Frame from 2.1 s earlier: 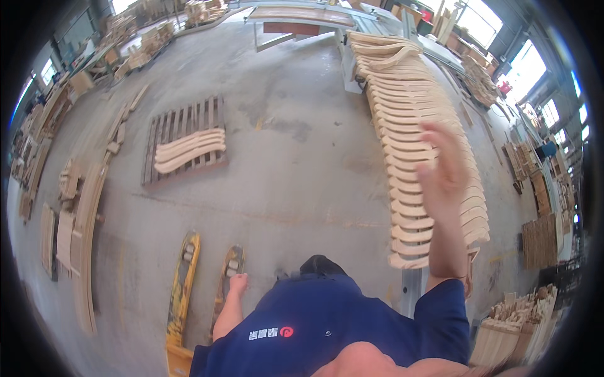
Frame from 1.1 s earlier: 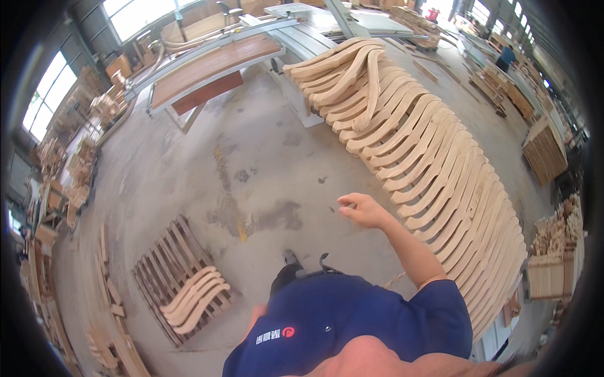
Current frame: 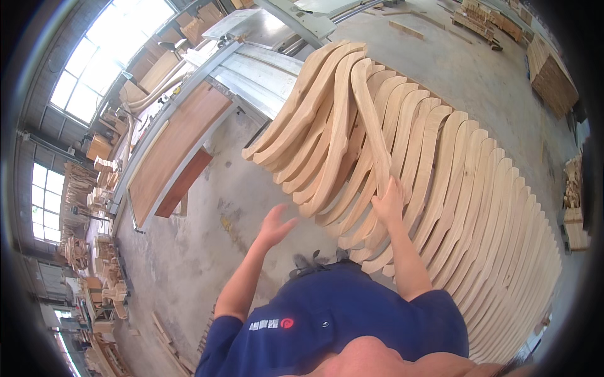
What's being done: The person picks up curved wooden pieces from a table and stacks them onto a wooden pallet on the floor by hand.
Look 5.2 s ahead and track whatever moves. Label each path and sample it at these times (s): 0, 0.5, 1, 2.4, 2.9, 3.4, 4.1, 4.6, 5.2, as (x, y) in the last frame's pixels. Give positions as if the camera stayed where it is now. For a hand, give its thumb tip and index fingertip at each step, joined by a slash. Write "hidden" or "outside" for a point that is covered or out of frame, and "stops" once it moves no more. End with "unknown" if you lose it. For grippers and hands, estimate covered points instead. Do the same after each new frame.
curved wooden piece: (375, 135) (374, 134) (385, 155) (226, 291) (216, 334) (215, 356) (233, 364) (246, 354) (243, 354)
curved wooden piece: (339, 137) (336, 133) (319, 138) outside (316, 362) (303, 357) (290, 367) (290, 366) (234, 373)
left hand: (295, 221)/(284, 208) (339, 169)/(329, 161) (306, 181)/(300, 168) (300, 372)/(307, 372) (326, 347)/(329, 346) (310, 348)/(313, 345) (280, 361)/(286, 362) (277, 364)/(283, 365) (244, 362)/(250, 364)
right hand: (378, 197)/(393, 177) (377, 197)/(391, 178) (392, 220)/(404, 196) (233, 279)/(237, 277) (217, 321)/(222, 318) (215, 344)/(215, 342) (239, 353)/(234, 352) (254, 340)/(252, 339) (247, 365)/(249, 360)

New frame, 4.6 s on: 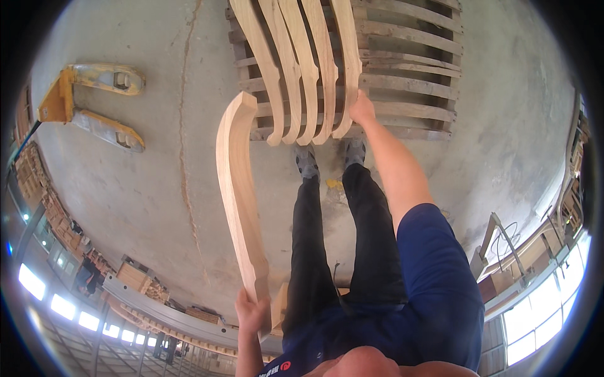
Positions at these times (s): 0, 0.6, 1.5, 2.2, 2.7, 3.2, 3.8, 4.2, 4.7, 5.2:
curved wooden piece: (243, 212) (347, 89) (365, 56) (373, 60) stops
curved wooden piece: (340, 365) (340, 365) (340, 365) (340, 365) (340, 365) (340, 365) (340, 365) (340, 365) (337, 368) (323, 368)
left hand: (267, 297)/(257, 290) (333, 212)/(316, 190) (286, 249)/(284, 242) (249, 258)/(245, 250) (226, 243)/(225, 232) (273, 259)/(268, 248) (388, 282)/(387, 279) (392, 296)/(392, 290) (394, 334)/(396, 329) (346, 362)/(354, 359)
right hand: (352, 101)/(359, 93) (324, 146)/(333, 132) (372, 67)/(374, 63) (385, 267)/(385, 265) (332, 297)/(328, 292) (331, 317)/(327, 312) (346, 354)/(347, 347) (342, 366)/(336, 362) (348, 359)/(340, 363) (322, 362)/(315, 363)

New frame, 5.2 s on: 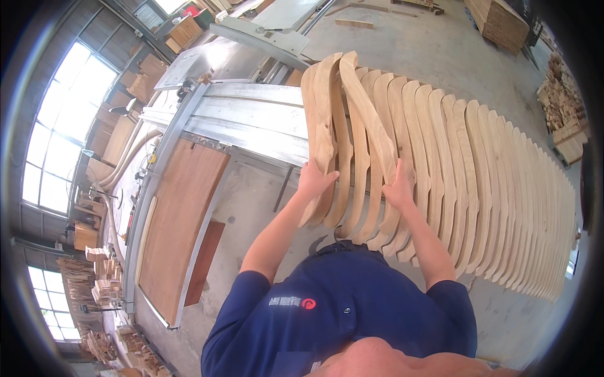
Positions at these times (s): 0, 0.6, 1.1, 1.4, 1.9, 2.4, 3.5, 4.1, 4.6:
curved wooden piece: (379, 137) (376, 137) (372, 166) (296, 241) (244, 367) outside outside stops
curved wooden piece with dark knot: (323, 137) (297, 159) (253, 307) (293, 361) (353, 374) (376, 359) outside outside outside
left hand: (330, 174)/(314, 163) (297, 201)/(294, 196) (290, 348)/(286, 344) (323, 368)/(322, 368) (371, 366)/(375, 366) (377, 342)/(380, 339) outside outside outside
right hand: (385, 183)/(399, 159) (385, 184)/(391, 169) (393, 194)/(390, 179) (362, 254)/(350, 231) (255, 335)/(259, 331) (274, 373)/(276, 369) outside (318, 375)/(316, 373) outside

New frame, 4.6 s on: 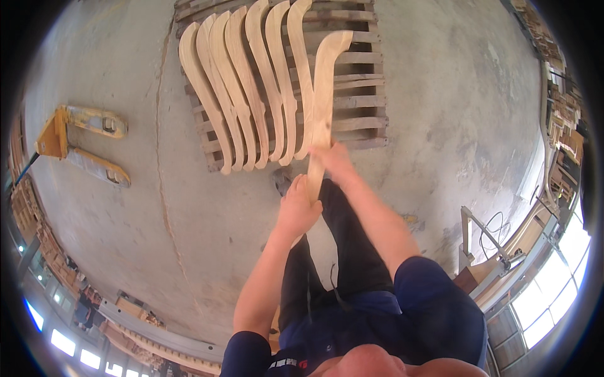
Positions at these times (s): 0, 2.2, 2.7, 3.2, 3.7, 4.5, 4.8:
curved wooden piece with dark knot: (323, 113) (325, 80) stops
curved wooden piece: outside outside outside outside outside (342, 372) (356, 375)
left hand: (314, 202)/(303, 180) (272, 314)/(268, 308) (338, 292)/(342, 289) (347, 309)/(347, 304) (360, 348)/(361, 343) (339, 363)/(340, 359) (355, 367)/(356, 363)
right hand: (311, 148)/(316, 140) (380, 183)/(378, 183) (295, 225)/(295, 218) (245, 333)/(242, 327) (292, 375)/(291, 373) (315, 376)/(312, 374) (328, 375)/(326, 374)

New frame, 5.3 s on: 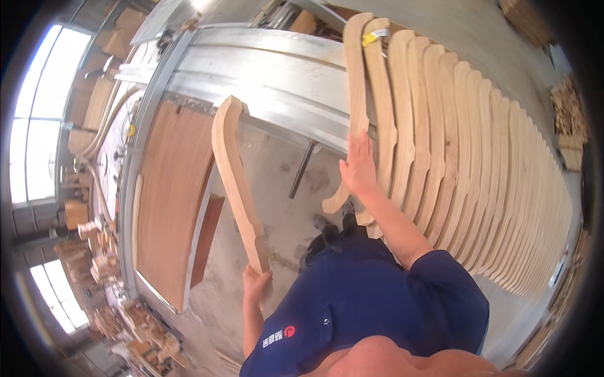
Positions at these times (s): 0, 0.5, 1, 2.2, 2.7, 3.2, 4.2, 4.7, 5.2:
curved wooden piece: (241, 193) (222, 252) (220, 280) (366, 327) (384, 332) (366, 336) (351, 355) (326, 354) (289, 347)
curved wooden piece: (359, 115) (356, 106) (275, 146) (236, 264) (232, 340) (271, 360) (300, 346) stops
left hand: (269, 270)/(263, 264) (276, 298)/(271, 294) (273, 310)/(271, 308) (385, 320)/(387, 318) (397, 326)/(397, 322) (378, 328)/(380, 325) (344, 355)/(347, 353) (326, 356)/(331, 353) (302, 354)/(309, 352)
right hand: (347, 161)/(355, 135) (346, 141)/(359, 128) (296, 178)/(296, 164) (262, 256)/(258, 248) (250, 323)/(244, 318) (274, 351)/(273, 348) (305, 337)/(299, 335) (317, 355)/(318, 352) (294, 355)/(289, 354)

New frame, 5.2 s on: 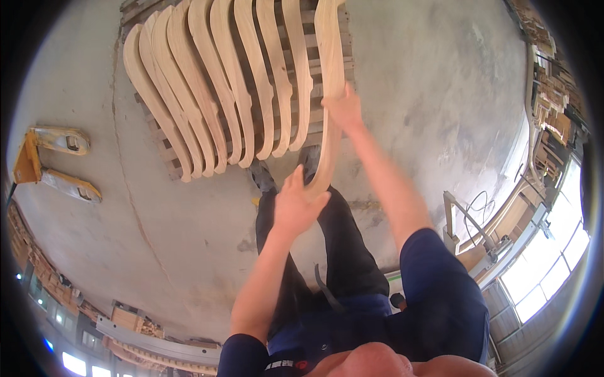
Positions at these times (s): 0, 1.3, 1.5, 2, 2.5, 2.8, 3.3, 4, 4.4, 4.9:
curved wooden piece: (333, 90) (318, 67) (318, 67) (318, 67) (318, 67) (318, 67) (318, 67) (318, 67) hidden hidden
left hand: (318, 195)/(295, 172) (235, 278)/(228, 273) (244, 272)/(236, 265) (217, 256)/(210, 246) (186, 264)/(181, 257) (203, 286)/(199, 277) (212, 277)/(206, 268) (217, 257)/(212, 248) (287, 292)/(287, 285) (338, 339)/(339, 332)
right hand: (325, 101)/(333, 83) (358, 236)/(359, 229) (369, 235)/(367, 230) (352, 268)/(350, 265) (314, 284)/(313, 275) (296, 298)/(297, 291) (255, 322)/(254, 320) (286, 366)/(290, 363) (307, 370)/(307, 369) (308, 368)/(308, 368)

